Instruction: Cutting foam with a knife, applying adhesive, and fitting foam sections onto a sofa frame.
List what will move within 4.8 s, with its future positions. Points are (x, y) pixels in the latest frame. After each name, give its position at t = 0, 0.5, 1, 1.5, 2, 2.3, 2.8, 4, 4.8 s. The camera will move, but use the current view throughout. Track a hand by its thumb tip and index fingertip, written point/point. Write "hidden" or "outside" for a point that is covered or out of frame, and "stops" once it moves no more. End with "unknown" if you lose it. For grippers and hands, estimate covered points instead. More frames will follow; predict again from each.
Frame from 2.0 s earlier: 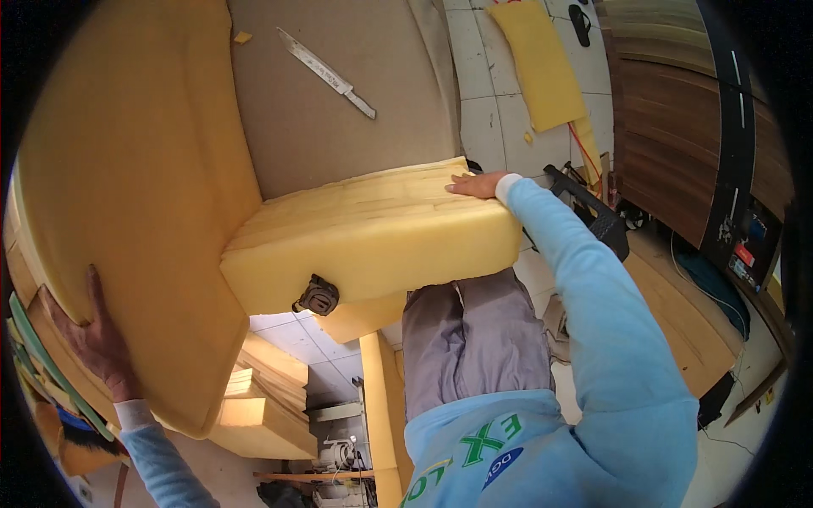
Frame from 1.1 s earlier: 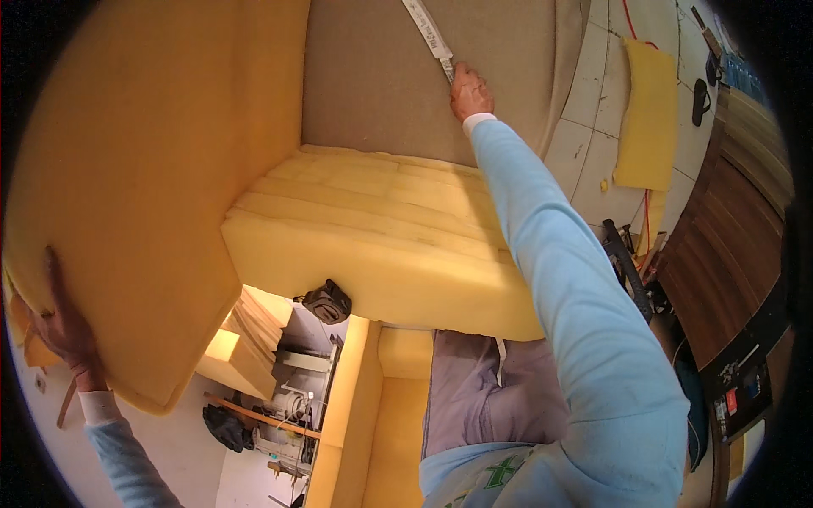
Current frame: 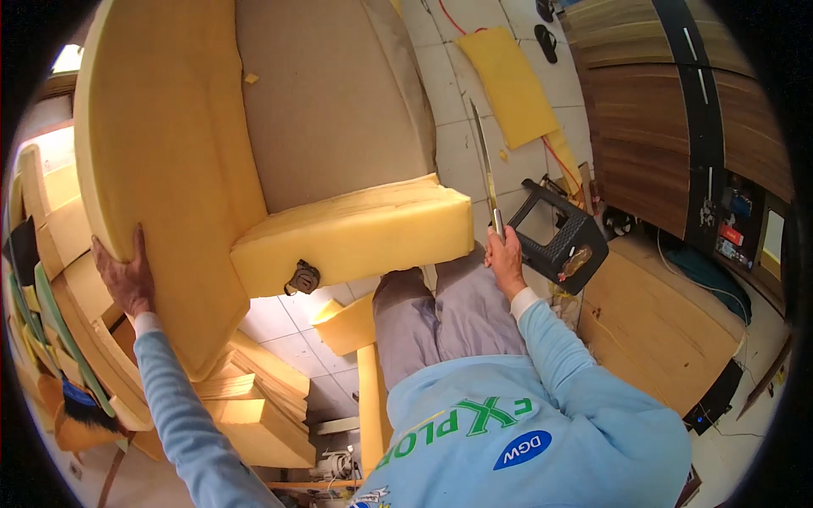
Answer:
long knife with white handle: (488, 171) (537, 182) (565, 146) (504, 92) (532, 49) (514, 48) (464, 33) (451, 49) (451, 49)
left hand: (135, 227)/(92, 234) (315, 292)/(300, 293) (439, 363)/(432, 358) (464, 286)/(444, 286) (521, 249)/(514, 245) (480, 226)/(455, 245) (382, 227)/(359, 256) (381, 230)/(354, 259) (376, 237)/(349, 268)
right hand: (490, 231)/(491, 237) (562, 223)/(566, 219) (584, 168)/(589, 173) (553, 109)/(550, 102) (562, 65)/(567, 71) (544, 64)/(548, 66) (475, 48)/(472, 30) (419, 165)/(410, 166) (399, 197)/(378, 194)

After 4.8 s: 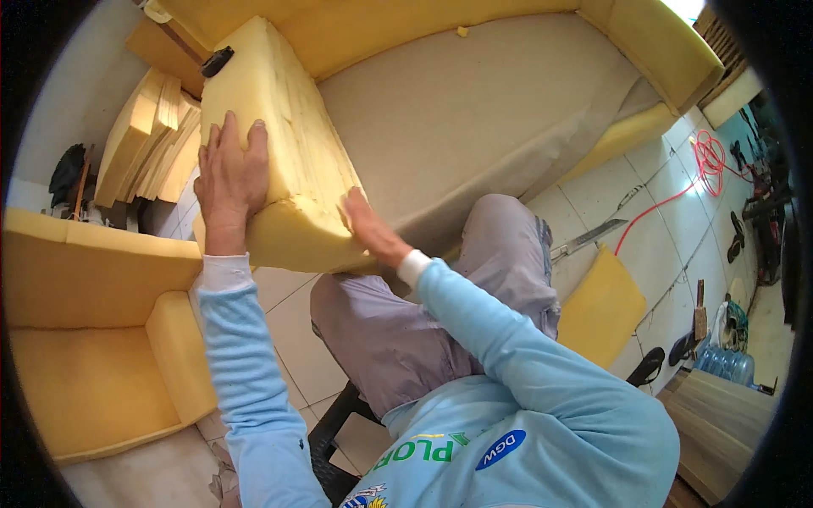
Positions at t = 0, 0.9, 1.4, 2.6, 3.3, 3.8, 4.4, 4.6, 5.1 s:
long knife with white handle: (584, 240) (584, 240) (584, 240) (597, 239) (345, 209) (352, 216) (351, 208) (354, 206) (355, 191)
left hand: (257, 125)/(225, 114) (260, 131)/(226, 119) (264, 123)/(239, 111) (262, 132)/(223, 122) (262, 127)/(229, 113) (259, 116)/(230, 108) (261, 118)/(228, 108) (263, 111)/(237, 105) (276, 93)/(244, 88)
right hand: (345, 204)/(349, 188) (552, 287)/(572, 278) (576, 300)/(593, 305) (573, 240)/(573, 238) (377, 261)/(379, 267) (375, 281)/(377, 278) (366, 270)/(370, 270) (373, 270)/(377, 271) (363, 244)/(367, 245)

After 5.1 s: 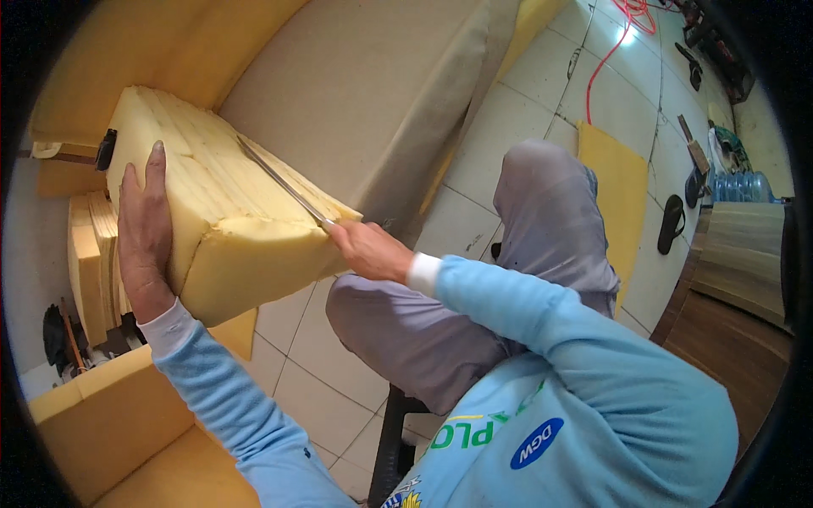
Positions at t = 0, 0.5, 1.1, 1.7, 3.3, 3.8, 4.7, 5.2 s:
long knife with white handle: (290, 189) (334, 231) (307, 199) (340, 232) (350, 241) (337, 230) (360, 169) (266, 88)
small yellow foam offcut: hidden hidden hidden hidden (332, 199) (332, 199) (332, 200) (301, 122)
left hand: (157, 145)/(135, 163) (151, 156)/(127, 177) (152, 150)/(132, 167) (156, 158)/(129, 171) (137, 156)/(147, 158) (142, 161)/(137, 162) (144, 167)/(130, 176) (136, 193)/(120, 198)
right hand: (330, 236)/(337, 235) (394, 275)/(400, 287) (355, 240)/(367, 251) (395, 271)/(400, 278) (399, 268)/(404, 275) (381, 264)/(395, 267) (352, 230)/(375, 205) (320, 106)/(318, 102)

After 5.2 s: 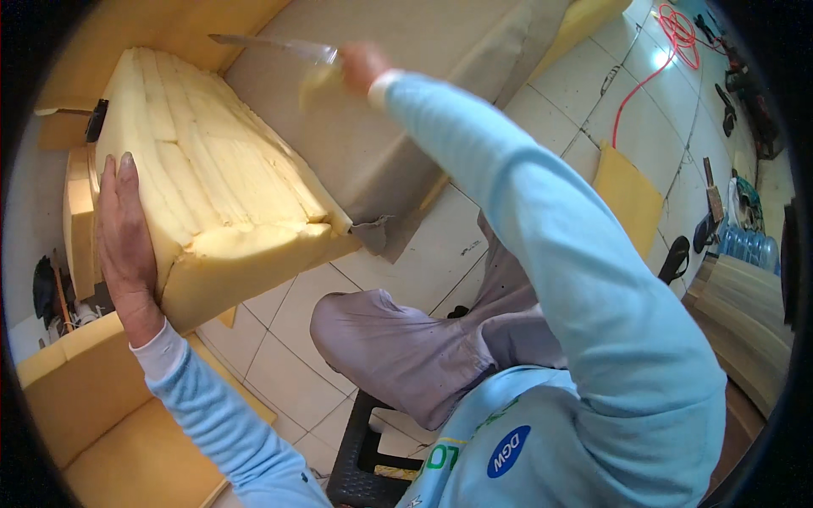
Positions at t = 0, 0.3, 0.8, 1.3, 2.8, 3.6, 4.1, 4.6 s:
long knife with white handle: (282, 47) outside (627, 165) (631, 176) (631, 176) (631, 176) (631, 176) (641, 175)
small yellow foam offcut: (321, 84) (518, 12) (685, 183) stops
left hand: (124, 160)/(112, 157) (125, 180)/(105, 188) (156, 148)/(121, 148) (154, 141)/(122, 146) (165, 131)/(127, 134) (158, 127)/(124, 132) (165, 117)/(126, 120) (149, 114)/(119, 130)
right hand: (347, 68)/(346, 63) (524, 21)/(528, 18) (573, 154)/(610, 163) (372, 183)/(369, 176) (296, 136)/(296, 137) (425, 51)/(416, 64) (581, 119)/(571, 122) (575, 152)/(591, 163)

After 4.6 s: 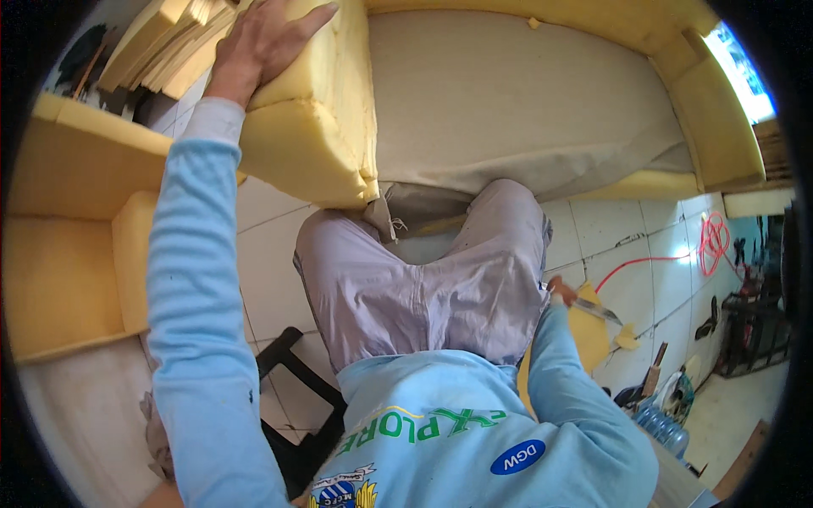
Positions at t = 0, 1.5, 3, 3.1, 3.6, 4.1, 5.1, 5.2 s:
long knife with white handle: (589, 306) (574, 298) (367, 132) (369, 137) (366, 103) (370, 106) (419, 87) (419, 87)
left hand: (313, 10)/outside (357, 223)/(351, 220) (259, 11)/(237, 6) (268, 16)/(242, 7) (275, 5)/outside (265, 11)/(238, 6) (294, 25)/(255, 12) (295, 24)/(255, 11)
right hand: (545, 265)/(552, 281) (523, 275)/(528, 279) (343, 212)/(345, 186) (352, 215)/(354, 189) (355, 164)/(354, 147) (352, 172)/(351, 158) (400, 105)/(419, 84) (376, 94)/(386, 78)

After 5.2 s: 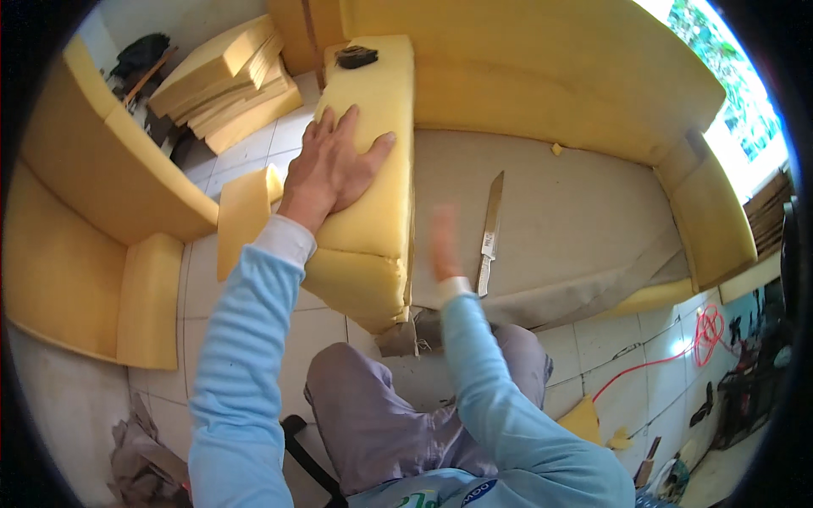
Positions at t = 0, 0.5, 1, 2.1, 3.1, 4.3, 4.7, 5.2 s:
black tape measure: (357, 57) (357, 57) (357, 57) (357, 57) (458, 376) (293, 275) (298, 276) (308, 283)
left hand: (385, 141)/(346, 109) (391, 136)/(350, 107) (400, 125)/(358, 99) (382, 146)/(334, 121) (472, 356)/(463, 304) (303, 268)/(302, 263) (307, 270)/(311, 261) (312, 278)/(316, 271)
right hand: (435, 217)/(444, 200) (399, 273)/(400, 251) (409, 302)/(411, 273) (399, 122)/(409, 116) (446, 372)/(449, 341) (400, 275)/(411, 257) (400, 272)/(414, 256) (399, 282)/(412, 267)

